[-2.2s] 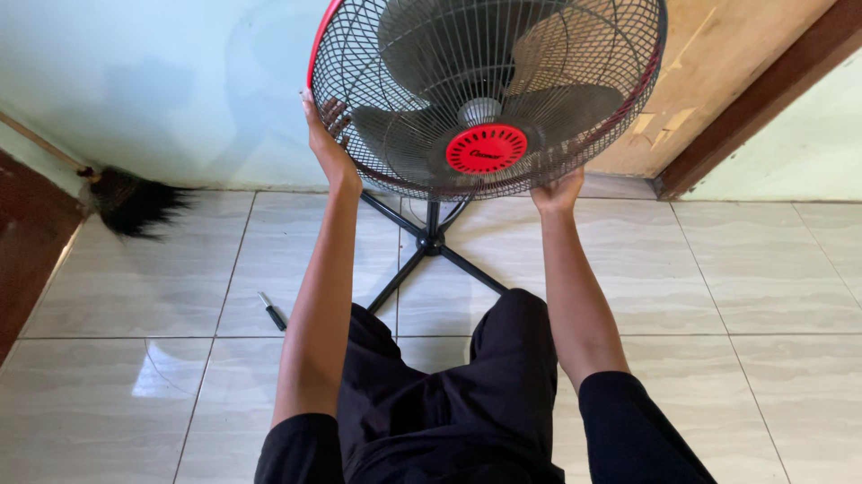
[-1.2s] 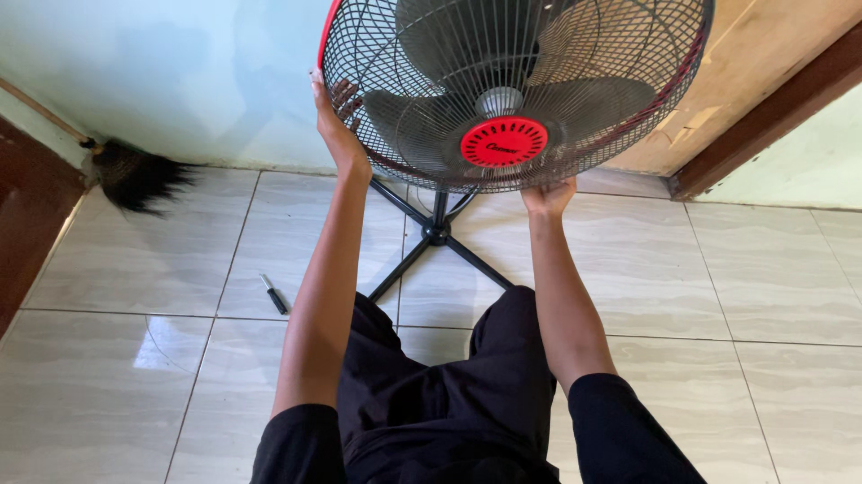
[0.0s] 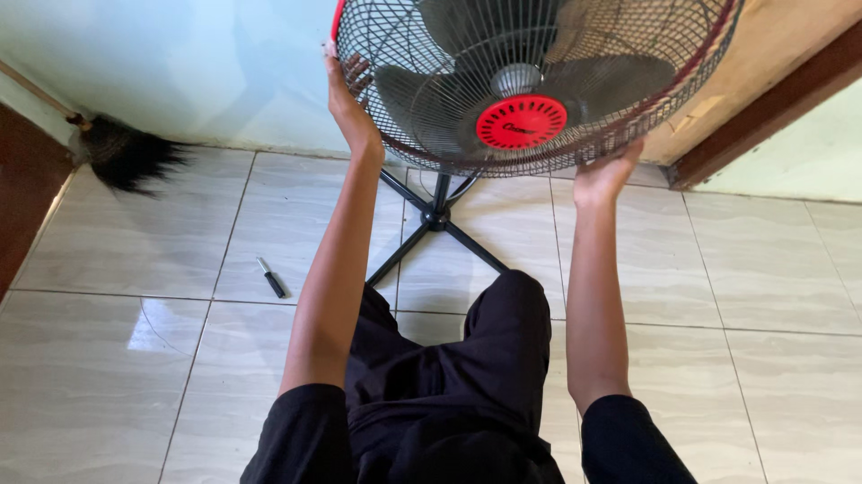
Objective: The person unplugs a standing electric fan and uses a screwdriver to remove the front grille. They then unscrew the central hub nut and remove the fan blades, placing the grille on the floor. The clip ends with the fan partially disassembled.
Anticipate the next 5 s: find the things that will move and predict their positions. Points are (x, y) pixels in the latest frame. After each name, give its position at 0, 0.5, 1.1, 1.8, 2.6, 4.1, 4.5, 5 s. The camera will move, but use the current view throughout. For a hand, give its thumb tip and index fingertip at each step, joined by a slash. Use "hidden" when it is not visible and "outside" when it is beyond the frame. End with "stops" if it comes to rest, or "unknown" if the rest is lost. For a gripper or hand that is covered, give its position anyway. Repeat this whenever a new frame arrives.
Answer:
black wire front grille with red center: (524, 91) (529, 111) (611, 200) outside outside outside outside hidden
left hand: (330, 68)/(338, 50) (331, 96)/(333, 77) (438, 173)/(460, 160) (774, 357)/(784, 363) outside (826, 461)/(803, 440) (739, 303)/(736, 302) (560, 183)/(560, 170)
right hand: (647, 139)/(630, 119) (669, 153)/(656, 132) (751, 308)/(752, 289) outside outside outside (845, 345)/(819, 320) (580, 155)/(612, 101)

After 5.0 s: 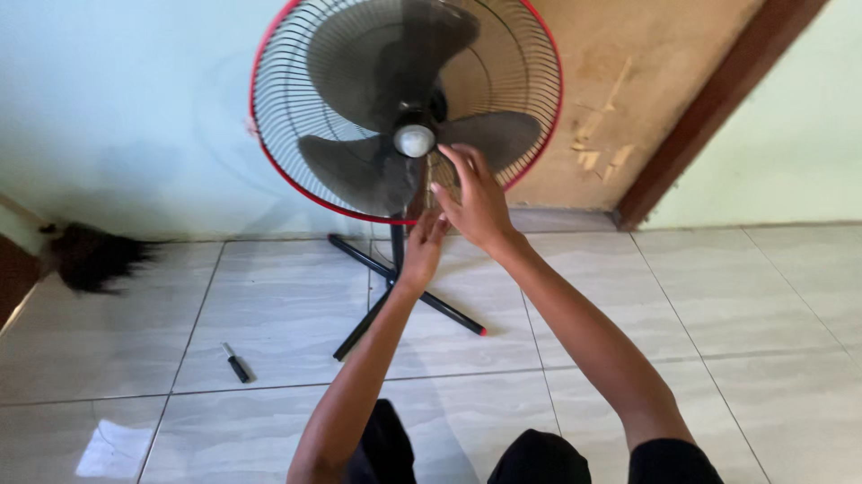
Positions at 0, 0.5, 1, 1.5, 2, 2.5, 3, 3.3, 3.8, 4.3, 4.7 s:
translucent white hub nut: (415, 140) (441, 149) (437, 131) (424, 109) (405, 99) (430, 102) (434, 100) (440, 97) (428, 94) stops
dark gray three-blade fan propeller: (411, 126) (436, 139) (436, 130) (416, 94) (389, 81) (421, 88) (431, 84) (436, 84) (423, 82) stops
left hand: (443, 216)/(446, 207) (392, 173)/(394, 168) (413, 142)/(404, 124) (404, 108)/(396, 102) (392, 107)/(382, 92) (416, 107)/(406, 101) (419, 101)/(408, 94) (422, 108)/(416, 98) (415, 98)/(417, 91) (420, 105)/(418, 91) (421, 107)/(422, 101)
right hand: (438, 189)/(446, 151) (433, 162)/(448, 138) (432, 142)/(442, 121) (420, 123)/(428, 100) (401, 110)/(421, 94) (421, 110)/(447, 102) (426, 122)/(431, 101) (438, 114)/(440, 96) (426, 109)/(434, 92) (428, 105)/(435, 88) (424, 105)/(445, 91)

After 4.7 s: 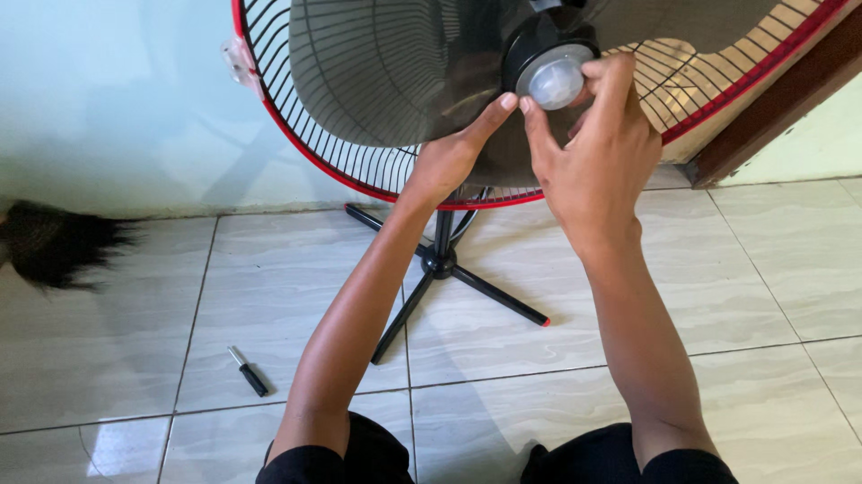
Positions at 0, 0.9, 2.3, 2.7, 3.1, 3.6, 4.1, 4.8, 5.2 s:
translucent white hub nut: (556, 79) (565, 81) (560, 76) (548, 71) (548, 73) (553, 76) (547, 72) (540, 69) (551, 73)
left hand: (509, 102)/(504, 82) (517, 109)/(509, 89) (506, 109)/(492, 73) (497, 90)/(498, 70) (499, 89)/(496, 64) (505, 83)/(502, 63) (496, 87)/(496, 75) (488, 86)/(495, 64) (500, 87)/(503, 71)
right hand: (525, 104)/(585, 78) (535, 88)/(588, 74) (531, 74)/(577, 69) (526, 114)/(524, 78) (525, 100)/(535, 73) (515, 92)/(569, 58) (528, 97)/(545, 77) (538, 94)/(524, 72) (522, 91)/(557, 65)

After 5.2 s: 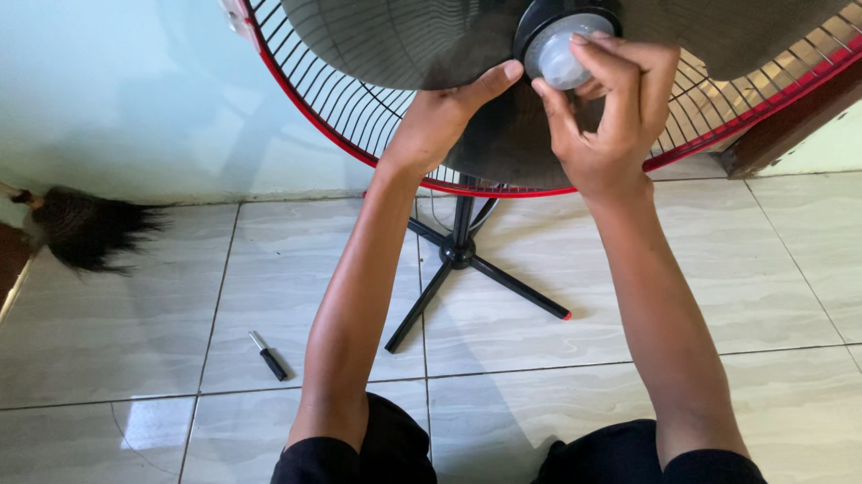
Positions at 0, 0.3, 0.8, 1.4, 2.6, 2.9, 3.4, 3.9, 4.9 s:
translucent white hub nut: (568, 55) (573, 56) (590, 54) (584, 53) (583, 56) (583, 53) (580, 58) (588, 57) (591, 60)
dark gray three-blade fan propeller: (559, 31) (565, 33) (578, 33) (575, 32) (576, 31) (576, 31) (574, 32) (581, 30) (583, 33)
left hand: (514, 72)/(519, 56) (522, 68)/(523, 44) (537, 66)/(535, 54) (533, 67)/(531, 36) (533, 66)/(530, 38) (533, 68)/(532, 34) (533, 65)/(535, 38) (540, 69)/(534, 42) (541, 70)/(538, 37)
right hand: (538, 76)/(574, 47) (567, 88)/(545, 74) (562, 85)/(589, 55) (569, 82)/(582, 60) (551, 94)/(585, 29) (581, 77)/(558, 69) (564, 92)/(585, 55) (562, 80)/(594, 50) (563, 91)/(597, 49)

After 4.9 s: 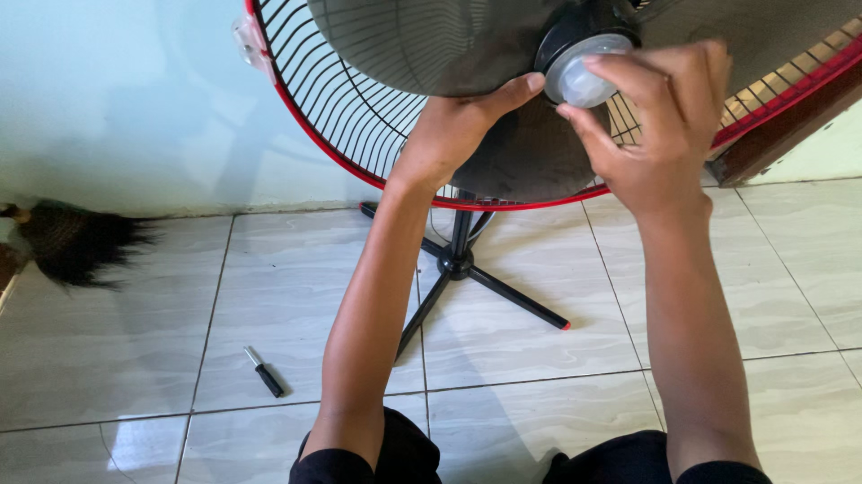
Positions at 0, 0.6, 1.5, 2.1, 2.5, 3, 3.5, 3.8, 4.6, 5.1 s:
right hand: (559, 103)/(594, 63) (558, 102)/(610, 49) (557, 116)/(595, 60) (555, 99)/(619, 54) (573, 126)/(580, 85) (566, 92)/(619, 56) (571, 111)/(594, 61) (549, 97)/(615, 62) (594, 65)/(639, 54) (579, 113)/(612, 65)

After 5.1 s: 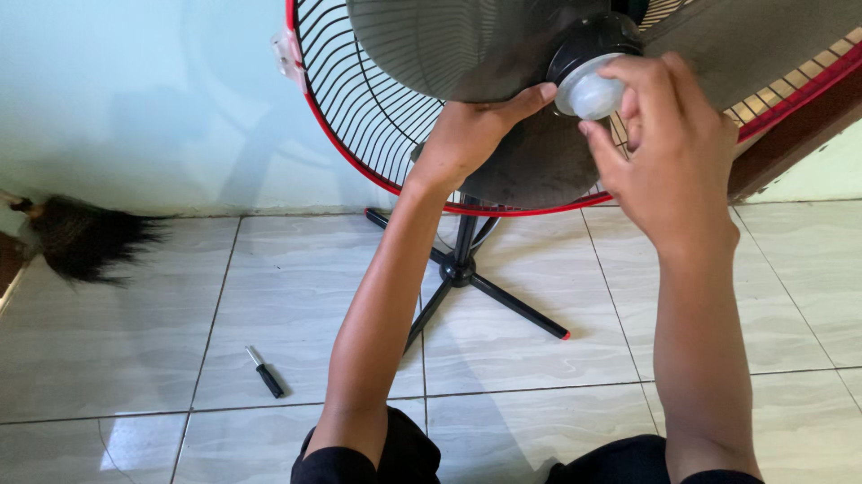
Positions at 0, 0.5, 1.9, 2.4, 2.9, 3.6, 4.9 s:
right hand: (583, 128)/(614, 84) (566, 101)/(608, 77) (567, 118)/(622, 87) (591, 142)/(589, 103) (568, 110)/(634, 82) (580, 128)/(645, 75) (562, 110)/(630, 81)

